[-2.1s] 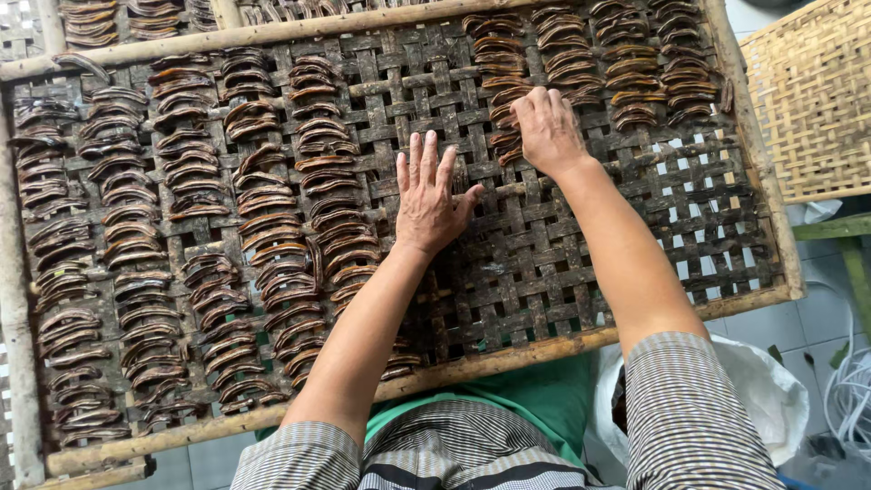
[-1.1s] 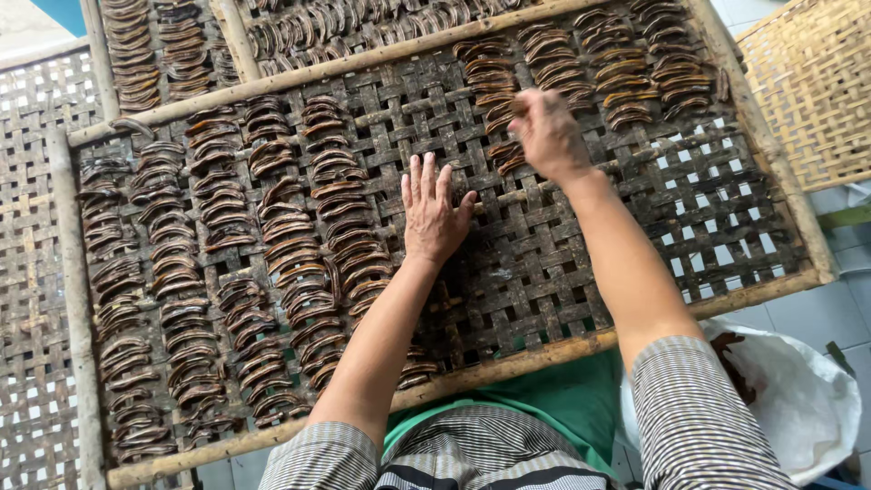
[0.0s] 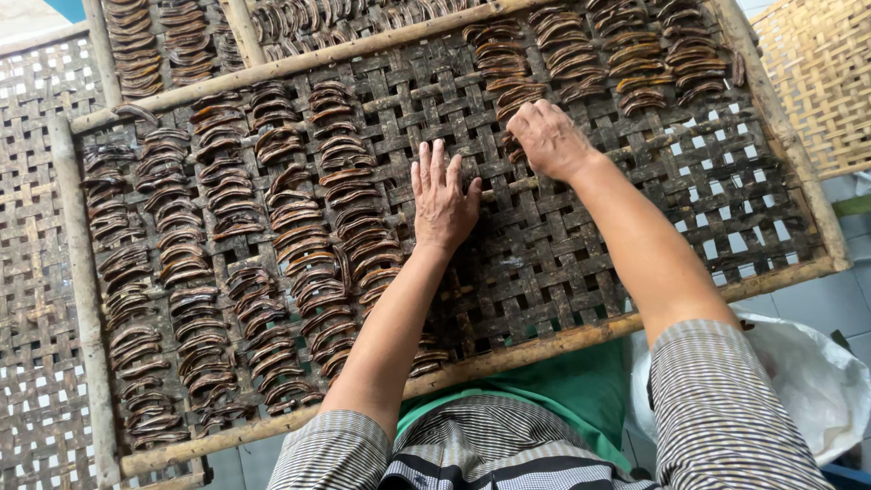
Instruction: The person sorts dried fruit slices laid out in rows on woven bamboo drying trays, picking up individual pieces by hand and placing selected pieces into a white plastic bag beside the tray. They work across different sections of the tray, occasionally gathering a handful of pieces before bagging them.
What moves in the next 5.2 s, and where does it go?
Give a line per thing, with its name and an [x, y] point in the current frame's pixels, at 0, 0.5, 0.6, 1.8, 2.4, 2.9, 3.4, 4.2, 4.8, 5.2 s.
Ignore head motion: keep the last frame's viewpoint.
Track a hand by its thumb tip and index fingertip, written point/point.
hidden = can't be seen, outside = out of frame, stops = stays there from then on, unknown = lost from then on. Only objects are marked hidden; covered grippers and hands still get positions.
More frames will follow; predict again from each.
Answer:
handful of brown dried fruit slices: [516, 118] [518, 119] [520, 117] [556, 163] [589, 234] [590, 234] [592, 225] [475, 259] [500, 278] [636, 372]
small bunch of dark dried fruit slices: [514, 150] [514, 150] [514, 150] [514, 150] [528, 147] [538, 146] [491, 176] [446, 271] [472, 284] [619, 363]
left hand: [478, 183]/[455, 153] [479, 184]/[456, 155] [479, 183]/[456, 153] [480, 182]/[457, 153] [543, 175]/[547, 139] [536, 145]/[536, 135] [475, 146]/[485, 156] [436, 240]/[451, 229] [466, 259]/[465, 248] [551, 284]/[547, 284]
right hand: [528, 133]/[513, 126] [535, 137]/[522, 128] [535, 136]/[523, 128] [541, 142]/[539, 136] [572, 212]/[573, 207] [563, 215]/[562, 207] [567, 204]/[566, 203] [458, 260]/[464, 244] [465, 275]/[463, 252] [607, 360]/[597, 337]

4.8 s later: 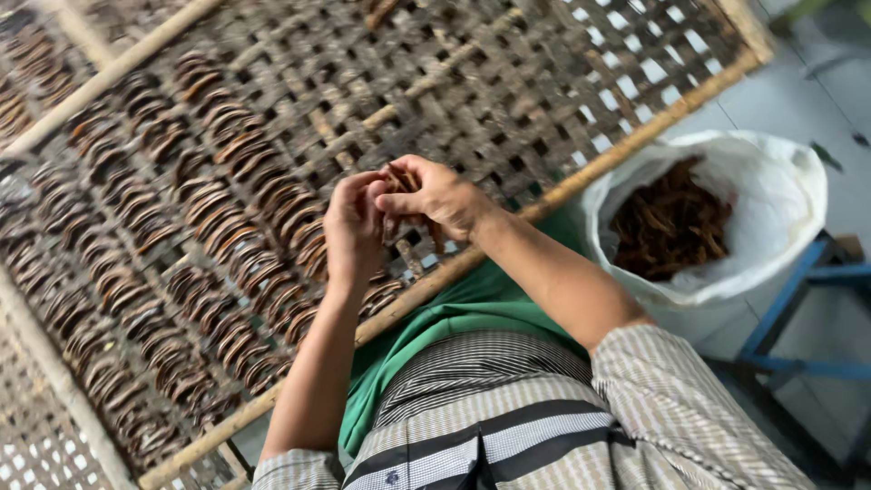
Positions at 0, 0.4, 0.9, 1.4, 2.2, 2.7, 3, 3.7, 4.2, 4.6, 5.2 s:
handful of brown dried fruit slices: [407, 185] [563, 234] hidden hidden hidden hidden hidden hidden hidden hidden hidden
small bunch of dark dried fruit slices: [391, 204] [557, 233] hidden hidden hidden hidden hidden hidden hidden hidden hidden
few curved dried fruit slices: outside outside outside outside outside outside outside [406, 52] [396, 75] stops
left hand: [380, 184]/[378, 174] [471, 178]/[471, 181] [649, 259]/[635, 242] [585, 248]/[587, 216] [410, 70]/[353, 26] [418, 76]/[369, 36] [419, 69]/[389, 41] [418, 60]/[416, 67] [411, 75]/[401, 64] stops
right hand: [384, 199]/[380, 179] [556, 235]/[541, 217] [661, 217]/[679, 182] [654, 282]/[640, 240] outside outside outside outside outside outside outside

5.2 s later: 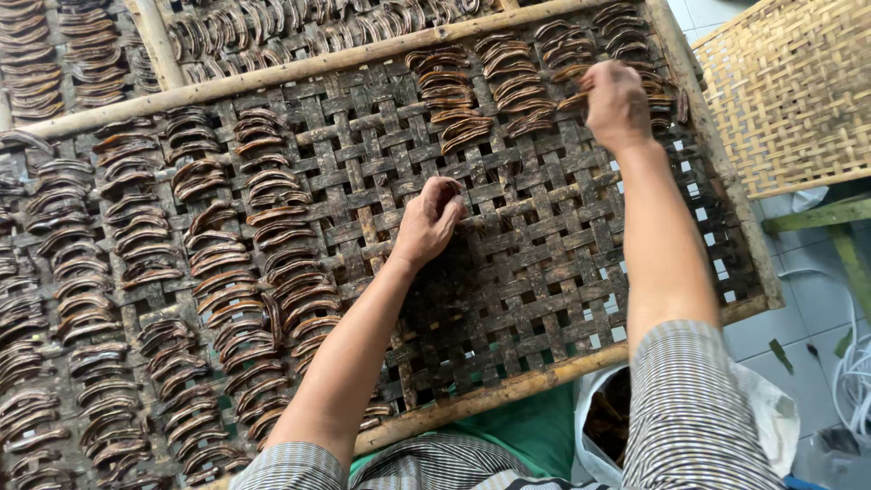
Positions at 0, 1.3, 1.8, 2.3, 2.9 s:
few curved dried fruit slices: [445, 195] [445, 199] [444, 200] [485, 196] hidden
bunch of orange-brown dried fruit slices: [585, 90] [642, 99] [714, 79] [634, 115] [715, 111]
left hand: [461, 198]/[456, 188] [458, 204]/[451, 195] [457, 207]/[451, 197] [499, 192]/[496, 184] [586, 102]/[598, 89]
right hand: [592, 65]/[586, 67] [651, 96]/[637, 74] [716, 58]/[715, 53] [640, 111]/[625, 101] [711, 101]/[717, 97]

